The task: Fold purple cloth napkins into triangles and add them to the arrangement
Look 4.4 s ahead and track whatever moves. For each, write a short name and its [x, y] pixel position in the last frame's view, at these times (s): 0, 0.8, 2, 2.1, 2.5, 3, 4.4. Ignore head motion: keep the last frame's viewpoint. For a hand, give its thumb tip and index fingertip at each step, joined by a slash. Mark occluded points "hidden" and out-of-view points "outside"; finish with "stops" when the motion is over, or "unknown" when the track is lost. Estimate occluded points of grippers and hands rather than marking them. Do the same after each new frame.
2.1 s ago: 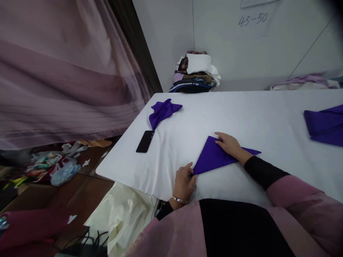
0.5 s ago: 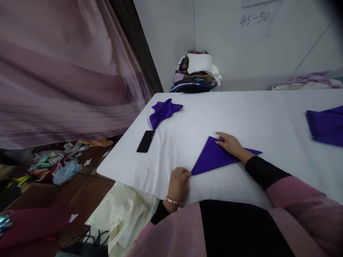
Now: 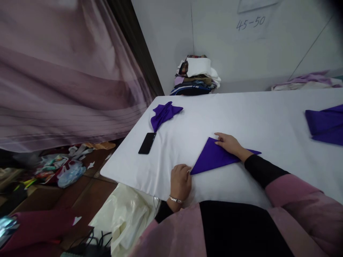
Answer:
left hand: [187, 174]/[193, 169] [224, 156]/[216, 141] [223, 156]/[215, 141] [222, 156]/[217, 141] [213, 154]/[208, 139] [230, 186]/[219, 164] [189, 173]/[191, 174]
right hand: [216, 142]/[214, 135] [216, 140]/[214, 132] [235, 141]/[235, 129] [218, 149]/[216, 135] [209, 153]/[207, 138] [209, 155]/[208, 141] unknown

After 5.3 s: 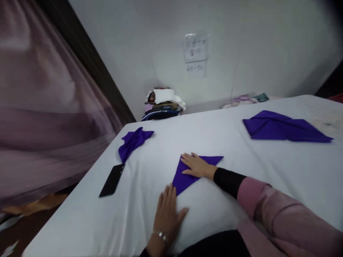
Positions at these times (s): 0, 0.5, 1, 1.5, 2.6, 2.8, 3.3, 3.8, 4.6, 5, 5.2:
purple triangular napkin: [187, 173] [187, 173] [187, 173] [187, 173] [187, 173] [187, 173] [193, 169] [198, 175] [198, 167] stops
left hand: [184, 207]/[176, 188] [188, 182]/[183, 166] [191, 171]/[184, 161] [190, 170]/[185, 158] [192, 170]/[187, 159] [184, 165]/[187, 159] [179, 166]/[186, 160] [185, 190]/[183, 183] [181, 175]/[180, 180] stops
right hand: [183, 174]/[180, 159] [183, 171]/[180, 158] [186, 167]/[180, 154] [185, 167]/[179, 154] [201, 184]/[193, 173] [195, 186]/[185, 181] [171, 195]/[170, 194] [209, 187]/[205, 181] [201, 153]/[202, 152] [201, 151]/[201, 148] [202, 151]/[200, 147]

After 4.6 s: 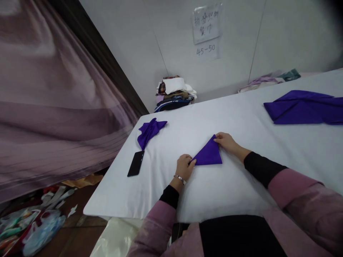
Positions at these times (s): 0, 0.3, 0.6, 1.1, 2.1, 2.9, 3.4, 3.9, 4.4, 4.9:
purple triangular napkin: [211, 153] [210, 154] [210, 154] [209, 154] [210, 154] [210, 154] [211, 150] [219, 149] [221, 161] [211, 155]
left hand: [194, 160]/[194, 165] [193, 159]/[193, 164] [193, 159]/[193, 165] [192, 159]/[192, 164] [191, 159]/[192, 164] [191, 161]/[191, 160] [193, 163]/[196, 147] [216, 161]/[208, 143] [215, 156]/[215, 157] [202, 162]/[206, 159]
right hand: [214, 140]/[215, 139] [214, 138]/[213, 135] [214, 138]/[213, 135] [215, 137]/[213, 134] [215, 138]/[213, 135] [215, 139]/[212, 137] [215, 133]/[212, 130] [221, 135]/[215, 127] [228, 142]/[216, 132] [232, 165]/[224, 164]

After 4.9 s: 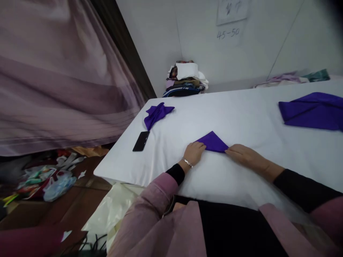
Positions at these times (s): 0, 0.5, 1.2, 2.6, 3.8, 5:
left hand: [202, 148]/[206, 146] [191, 148]/[192, 144] [186, 148]/[190, 149] [219, 154]/[223, 142] [195, 148]/[190, 138] [222, 148]/[221, 138]
right hand: [231, 154]/[223, 152] [235, 157]/[227, 155] [234, 160]/[227, 159] [202, 148]/[203, 134] [214, 158]/[218, 141] [214, 158]/[218, 141]

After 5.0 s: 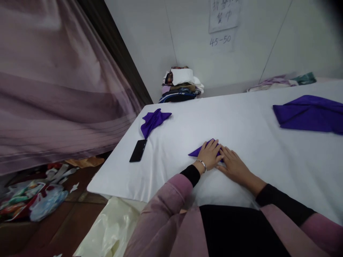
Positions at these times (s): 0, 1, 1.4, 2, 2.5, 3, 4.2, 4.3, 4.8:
left hand: [224, 156]/[221, 145] [224, 156]/[218, 142] [226, 156]/[218, 142] [219, 155]/[220, 142] [221, 158]/[220, 142] [192, 151]/[190, 144] [203, 153]/[195, 143] [216, 153]/[211, 141] [215, 144]/[212, 137]
right hand: [216, 166]/[218, 148] [228, 173]/[228, 155] [249, 175]/[246, 158] [201, 149]/[201, 137] [207, 150]/[208, 138] [204, 155]/[207, 142] [205, 156]/[207, 142] [206, 155]/[206, 143] [206, 157]/[205, 139]

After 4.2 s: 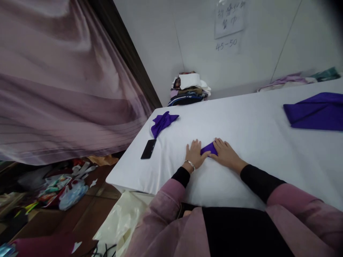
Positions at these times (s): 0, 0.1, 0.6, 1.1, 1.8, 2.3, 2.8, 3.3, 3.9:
left hand: [208, 152]/[201, 142] [220, 152]/[216, 140] [220, 143]/[217, 136] [225, 149]/[218, 139] [220, 150]/[218, 139] [223, 150]/[217, 138] [224, 149]/[218, 137] [220, 150]/[218, 139] [226, 150]/[218, 138]
right hand: [210, 154]/[212, 141] [212, 154]/[211, 142] [211, 156]/[210, 138] [225, 164]/[226, 146] [219, 164]/[220, 144] [228, 172]/[228, 151] [234, 170]/[234, 149] [221, 170]/[222, 149] [235, 178]/[232, 158]

